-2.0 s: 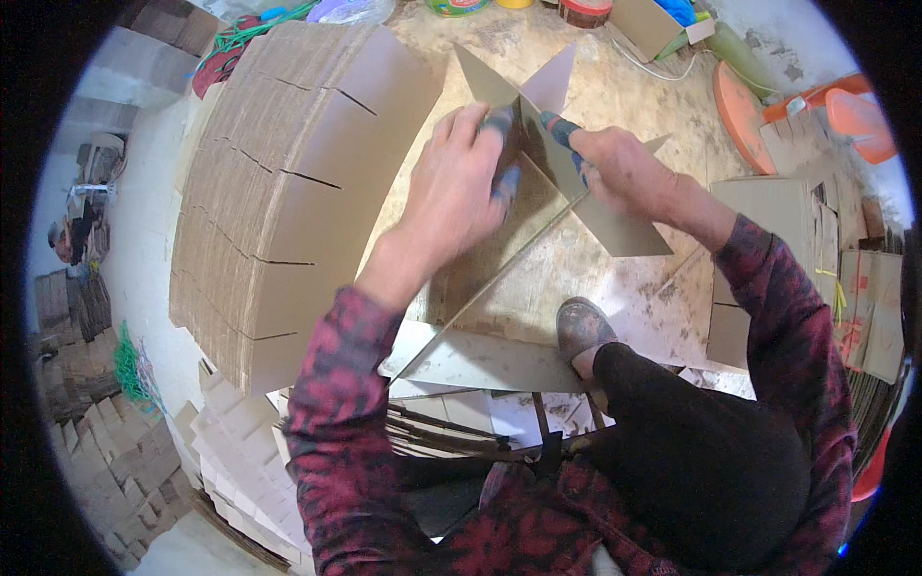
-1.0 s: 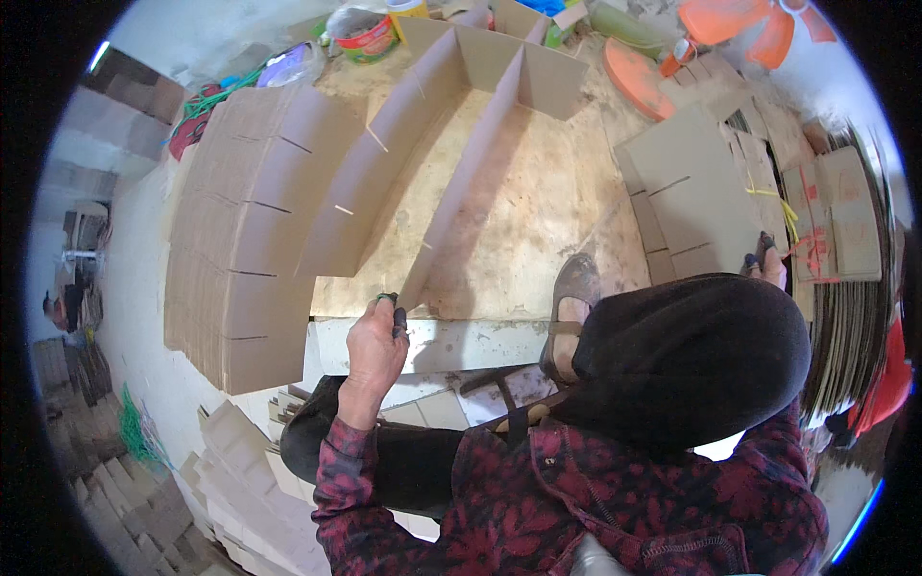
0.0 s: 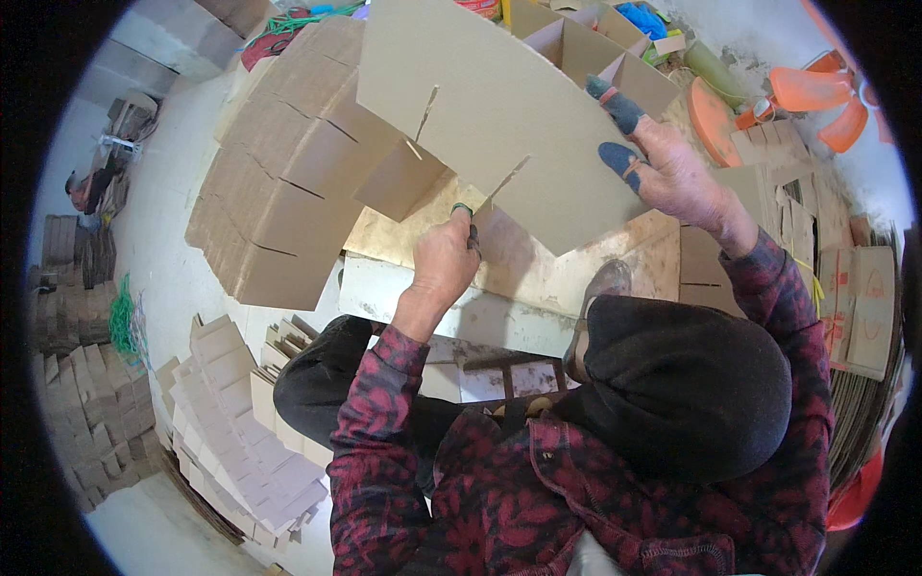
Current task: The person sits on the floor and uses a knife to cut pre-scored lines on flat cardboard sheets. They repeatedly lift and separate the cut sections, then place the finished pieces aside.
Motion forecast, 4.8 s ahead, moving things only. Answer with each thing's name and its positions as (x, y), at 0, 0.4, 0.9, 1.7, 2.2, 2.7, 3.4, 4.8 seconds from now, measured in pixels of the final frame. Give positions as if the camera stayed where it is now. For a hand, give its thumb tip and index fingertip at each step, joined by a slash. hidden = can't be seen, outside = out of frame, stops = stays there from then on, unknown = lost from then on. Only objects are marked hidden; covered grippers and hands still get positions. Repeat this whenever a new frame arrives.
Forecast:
cardboard divider grid: (540, 58) (550, 72) (559, 73) (513, 138) (531, 138) (499, 196) (470, 214) (452, 250)
short two-slot cardboard sheet: (497, 122) (479, 133) (475, 128) (458, 190) (470, 194) (413, 275) (408, 288) (406, 289)
short two-slot cardboard sheet: hidden hidden hidden (724, 233) (732, 239) (722, 235) (611, 122) (467, 228)
bunch of slotted cardboard sheets: hidden hidden hidden hidden hidden hidden (603, 137) (560, 89)
left hand: (465, 237)/(461, 229) (465, 212)/(454, 189) (401, 204)/(398, 198) (398, 189)/(395, 179) (517, 208)/(511, 198) (461, 281)/(460, 273) (462, 300)/(454, 289) (477, 289)/(472, 283)
right hand: (613, 154)/(596, 98) (612, 194)/(606, 176) (616, 203)/(598, 178) (551, 239)/(543, 224) (772, 319)/(785, 301) (763, 302)/(774, 292) (698, 126)/(688, 136) (602, 179)/(556, 138)

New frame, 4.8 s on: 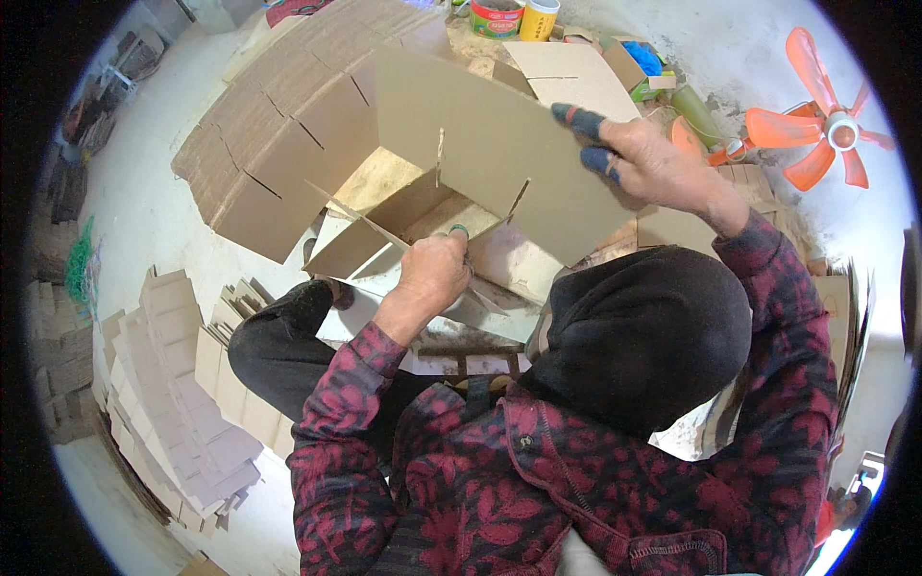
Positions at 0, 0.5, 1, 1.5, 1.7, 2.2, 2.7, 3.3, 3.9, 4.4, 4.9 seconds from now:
cardboard divider grid: (439, 216) (445, 197) (478, 184) (497, 180) (505, 184) (494, 189) (466, 199) (448, 193) (460, 189) (467, 185) (473, 206)
short two-slot cardboard sheet: (392, 242) (389, 240) (388, 226) (399, 244) (394, 252) (384, 266) (382, 267) (382, 266) (383, 269) (380, 260) (389, 251)
short two-slot cardboard sheet: (497, 151) (463, 180) (496, 180) (491, 176) (482, 186) (462, 204) (460, 198) (447, 198) (449, 200) (443, 190) (476, 204)
bunch of slotted cardboard sheets: (576, 79) (576, 79) (594, 129) (686, 139) (717, 194) (678, 229) stops
short two-slot cardboard sheet: hidden hidden hidden hidden (708, 205) (703, 197) (581, 113) (549, 99) (539, 133) (504, 142) (502, 170)
left hand: (456, 257)/(452, 251) (452, 256)/(448, 249) (474, 242)/(470, 223) (498, 224)/(486, 216) (495, 222)/(484, 217) (482, 228)/(473, 224) (488, 229)/(479, 226) (485, 229)/(480, 225) (482, 235)/(480, 226) (482, 225)/(479, 216) (447, 308)/(454, 267)
right hand: (597, 156)/(564, 117) (544, 209)/(520, 189) (644, 145)/(658, 134) (728, 178)/(715, 176) (754, 233)/(746, 232) (745, 242)/(746, 238) (652, 116)/(637, 78) (615, 93)/(596, 54) (592, 133)/(578, 119) (568, 171)/(561, 166) (537, 176)/(538, 177)

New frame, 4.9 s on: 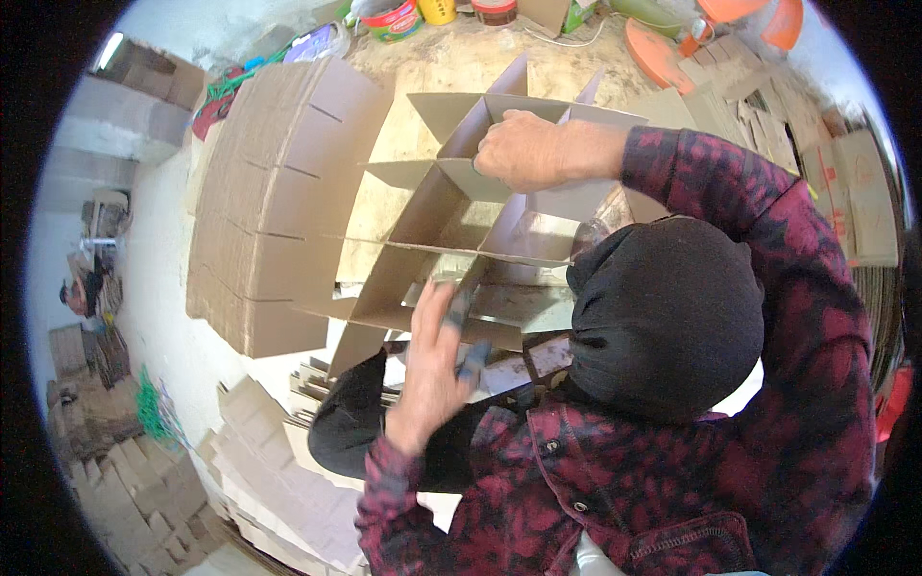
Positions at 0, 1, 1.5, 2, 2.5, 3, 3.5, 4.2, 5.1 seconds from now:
cardboard divider grid: (461, 223) (552, 232) (281, 227) (367, 496) (402, 476) hidden hidden hidden hidden
short two-slot cardboard sheet: hidden (734, 168) (720, 152) (599, 105) (455, 85) (429, 51) (375, 31) (461, 57) (454, 78)
long slotted cardboard strip: hidden hidden hidden hidden (324, 151) (328, 162) (381, 123) (438, 132) (411, 206)
long slotted cardboard strip: hidden hidden hidden hidden hidden hidden (318, 180) (318, 180) (333, 203)
left hand: (473, 347)/(461, 309) (449, 317)/(451, 287) (233, 413)/(226, 401) (352, 520)/(338, 520) (311, 201)/(295, 182) (296, 164)/(290, 154) (367, 165)/(363, 155) (434, 121)/(430, 113) (326, 166)/(318, 161)
right hand: (506, 169)/(508, 168) (639, 216)/(631, 189) (772, 197)/(777, 187) (678, 130)/(673, 119) (517, 111)/(514, 102) (515, 93)/(505, 81) (466, 61)/(440, 45) (518, 113)/(480, 74) (477, 73)/(476, 66)

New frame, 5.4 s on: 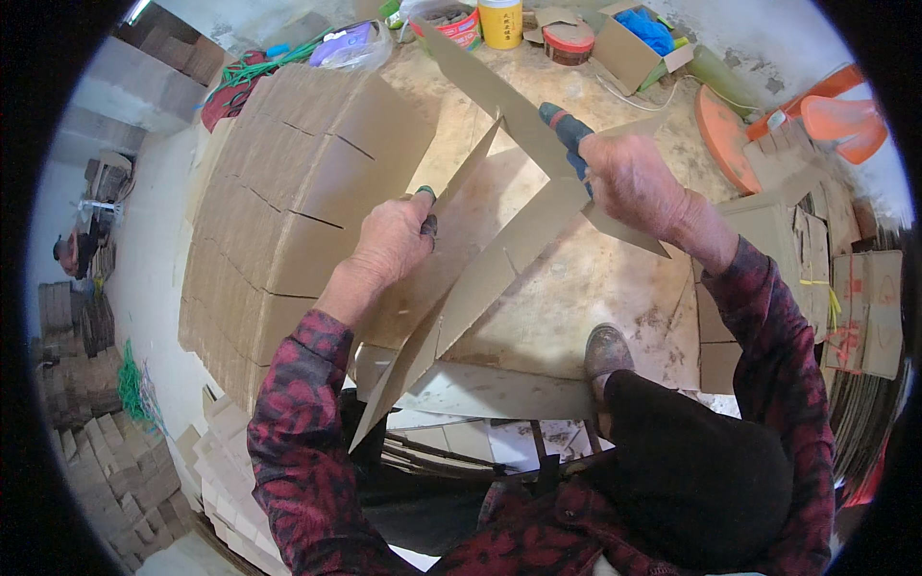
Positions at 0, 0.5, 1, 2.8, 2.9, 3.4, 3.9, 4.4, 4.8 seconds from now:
short two-slot cardboard sheet: (533, 132) (535, 152) (558, 167) hidden hidden (657, 74) (650, 99) stops
long slotted cardboard strip: (497, 274) (536, 291) (535, 275) (507, 304) (508, 304) (500, 306) (487, 297) (496, 331) (496, 331)
long slotted cardboard strip: (432, 245) (445, 239) (436, 239) (436, 237) (431, 243) (417, 274) (409, 280) (417, 260) (424, 273)
short two-slot cardboard sheet: hidden hidden (758, 271) (610, 135) (609, 166) (559, 257) (520, 262) (501, 226) (500, 263)
bunch of slotted cardboard sheets: hidden hidden hidden (577, 178) (604, 192) (610, 177) stops
left hand: (424, 221)/(417, 213) (470, 171)/(464, 165) (473, 328)/(468, 275) (466, 359)/(462, 353) (471, 352)/(464, 349) (476, 331)/(474, 324) (482, 332)/(480, 321) (399, 290)/(392, 280) (406, 293)/(401, 286)
right hand: (593, 165)/(589, 155) (631, 213)/(594, 173) (589, 163)/(579, 156) (688, 111)/(679, 106) (698, 131)/(677, 117) (644, 225)/(618, 177) (606, 244)/(572, 188) (621, 254)/(589, 196) (609, 267)/(559, 215)

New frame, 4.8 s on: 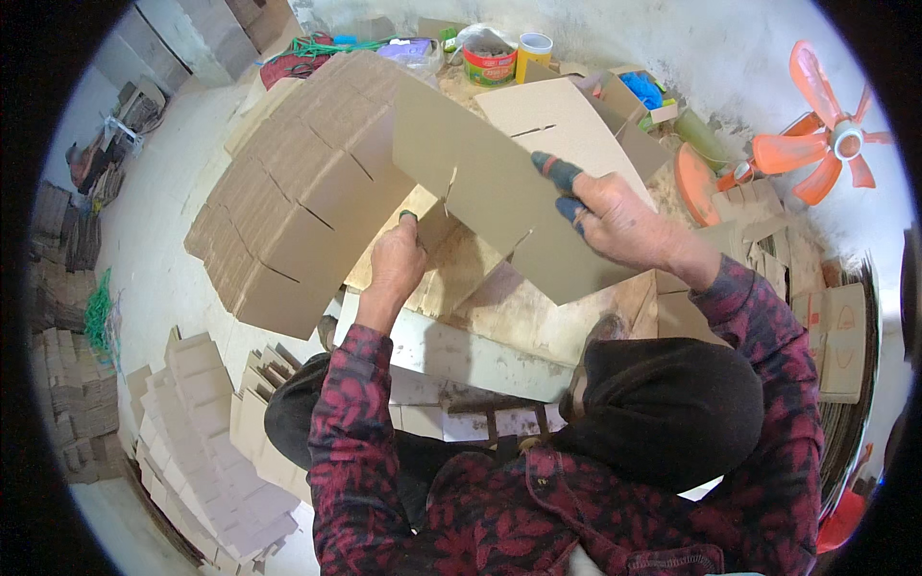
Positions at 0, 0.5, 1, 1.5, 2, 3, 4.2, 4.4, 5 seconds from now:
short two-slot cardboard sheet: (627, 130) (618, 121) (621, 120) hidden hidden (634, 282) (618, 294) (622, 302) hidden
long slotted cardboard strip: (483, 281) (483, 281) (483, 281) (510, 252) (502, 285) (488, 305) (484, 318) (487, 322) (490, 311)
long slotted cardboard strip: (432, 228) (450, 213) (474, 187) (453, 206) (431, 274) (401, 306) (397, 314) (405, 311) (411, 292)
short two-slot cardboard sheet: (504, 187) (472, 218) (479, 230) (446, 245) (419, 336) (408, 335) (404, 341) (407, 345) (400, 351)
bunch of slotted cardboard sheets: (562, 130) (562, 130) (566, 167) (592, 163) (567, 176) (569, 167) stops
short two-slot cardboard sheet: hidden hidden (569, 169) (579, 163) (550, 165) (498, 215) (485, 228) (494, 250) (457, 292)
left hand: (413, 239)/(411, 232) (413, 242)/(410, 234) (418, 235)/(411, 212) (480, 270)/(475, 264) (456, 339)/(444, 335) (459, 338)/(453, 333) (461, 349)/(454, 345) (464, 355)/(457, 351) (454, 360)/(447, 351)
right hand: (578, 209)/(548, 165) (536, 241)/(523, 226) (613, 167)/(614, 152) (654, 180)/(643, 180) (656, 172)/(670, 178) (605, 217)/(573, 175) (609, 238)/(568, 201) (612, 251)/(563, 213) (527, 323)/(519, 317)

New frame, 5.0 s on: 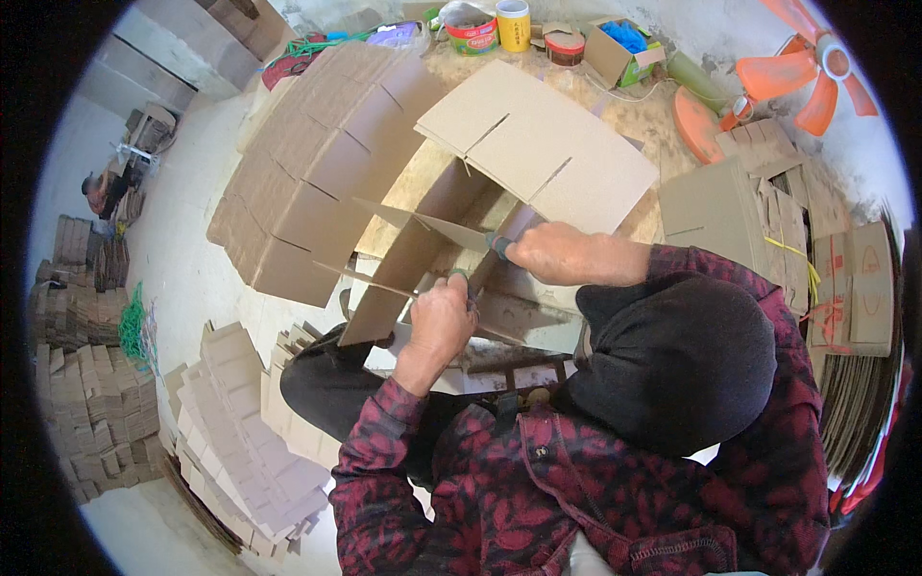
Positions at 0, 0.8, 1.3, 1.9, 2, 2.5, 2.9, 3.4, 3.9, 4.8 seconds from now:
short two-slot cardboard sheet: hidden hidden (569, 138) (507, 123) (510, 124) (528, 130) (539, 133) (556, 139) (576, 134) hidden
long slotted cardboard strip: (497, 252) (541, 215) (545, 219) (537, 219) (539, 223) (534, 221) (537, 225) (540, 226) (531, 227) (238, 232)
long slotted cardboard strip: (418, 238) (451, 201) (468, 193) (455, 202) (457, 207) (447, 215) (450, 215) (457, 209) (470, 190) (238, 232)
short two-slot cardboard sheet: (411, 295) (413, 278) (414, 290) (410, 299) (413, 300) (413, 298) (412, 297) (415, 299) (430, 281) hidden
bunch of slotted cardboard sheets: (540, 147) (574, 141) (740, 148) (722, 222) (722, 222) (722, 222) (722, 222) (722, 222) (722, 222) hidden
short two-slot cardboard sheet: (461, 233) (462, 219) (460, 226) (447, 234) (449, 235) (453, 237) (454, 239) (457, 240) (495, 230) hidden
short two-slot cardboard sheet: (540, 147) (573, 143) (740, 144) (606, 105) (575, 104) (527, 112) (532, 116) (521, 177) (513, 186) hidden
left hand: (463, 302)/(455, 293) (536, 204)/(535, 190) (496, 254)/(492, 246) (510, 239)/(502, 241) (509, 238)/(500, 241) (508, 244)/(501, 240) (509, 244)/(500, 243) (506, 251)/(501, 242) (462, 353)/(473, 305) (217, 346)/(205, 343)
right hand: (532, 261)/(525, 255) (651, 144)/(653, 135) (802, 193)/(797, 193) (732, 143)/(730, 103) (693, 130)/(682, 89) (627, 107)/(600, 77) (638, 117)/(608, 83) (600, 202)/(579, 190) (510, 178)/(497, 159) (786, 306)/(790, 295)

